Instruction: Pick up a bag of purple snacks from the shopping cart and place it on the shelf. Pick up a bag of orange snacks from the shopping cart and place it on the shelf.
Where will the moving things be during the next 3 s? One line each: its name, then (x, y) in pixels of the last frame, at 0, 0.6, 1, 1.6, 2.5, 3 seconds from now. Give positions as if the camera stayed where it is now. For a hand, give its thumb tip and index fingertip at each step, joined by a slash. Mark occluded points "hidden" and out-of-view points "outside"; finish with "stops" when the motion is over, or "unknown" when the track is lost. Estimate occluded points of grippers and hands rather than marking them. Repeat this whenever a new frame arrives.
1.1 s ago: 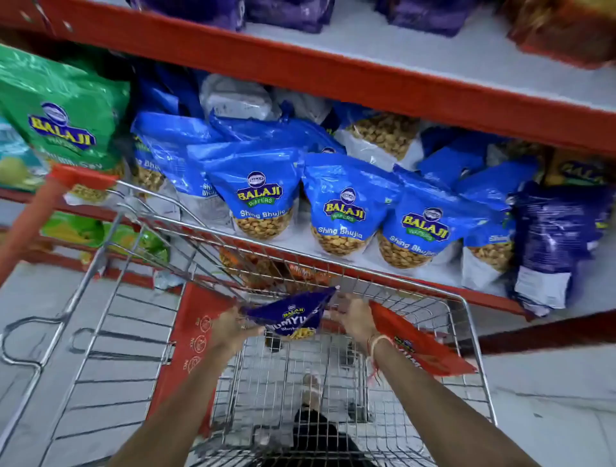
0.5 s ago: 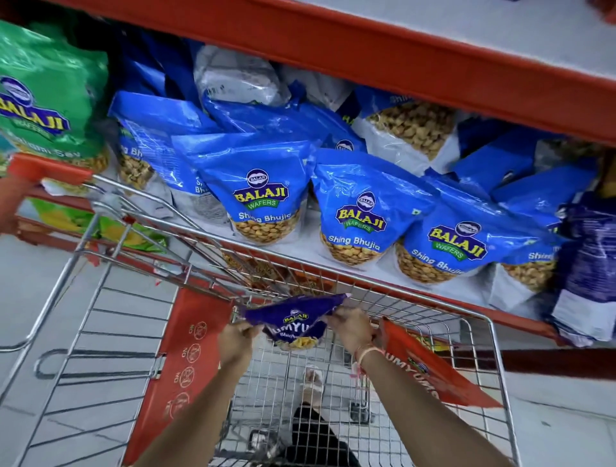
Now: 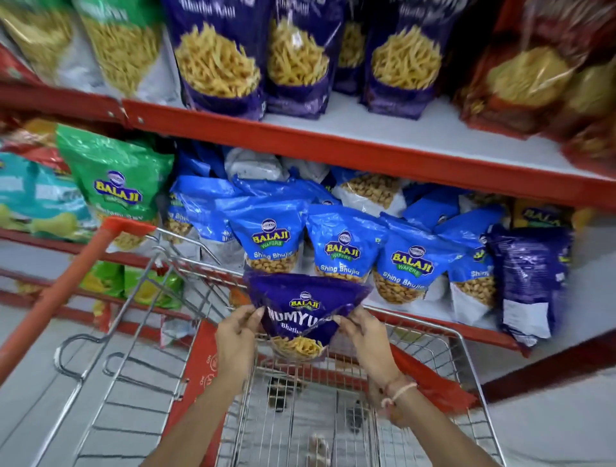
purple Numyums snack bag: (302, 316) (384, 178) outside (418, 26) (418, 35) (425, 28)
left hand: (261, 310)/(264, 313) (303, 152)/(310, 149) outside (365, 3)/outside (327, 49)/(343, 66) (373, 160)/(375, 163)
right hand: (337, 317)/(334, 308) (437, 174)/(434, 165) outside (456, 9)/(454, 39) (469, 71)/(439, 79) (442, 190)/(439, 183)

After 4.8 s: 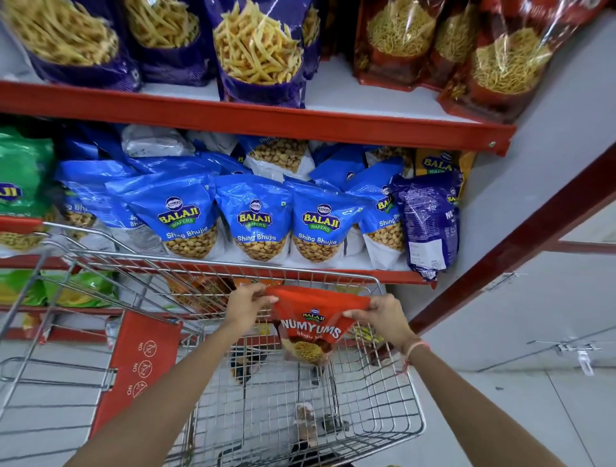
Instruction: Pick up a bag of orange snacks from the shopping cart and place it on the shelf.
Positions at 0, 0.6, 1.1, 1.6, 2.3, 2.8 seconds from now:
orange Numyums snack bag: (312, 325) (339, 199) (425, 25) outside (427, 4) (429, 3)
left hand: (276, 299)/(271, 298) (288, 139)/(291, 135) outside outside outside (345, 7)/(361, 27)
right hand: (347, 316)/(352, 318) (400, 163)/(396, 150) outside outside outside (500, 7)/(453, 50)

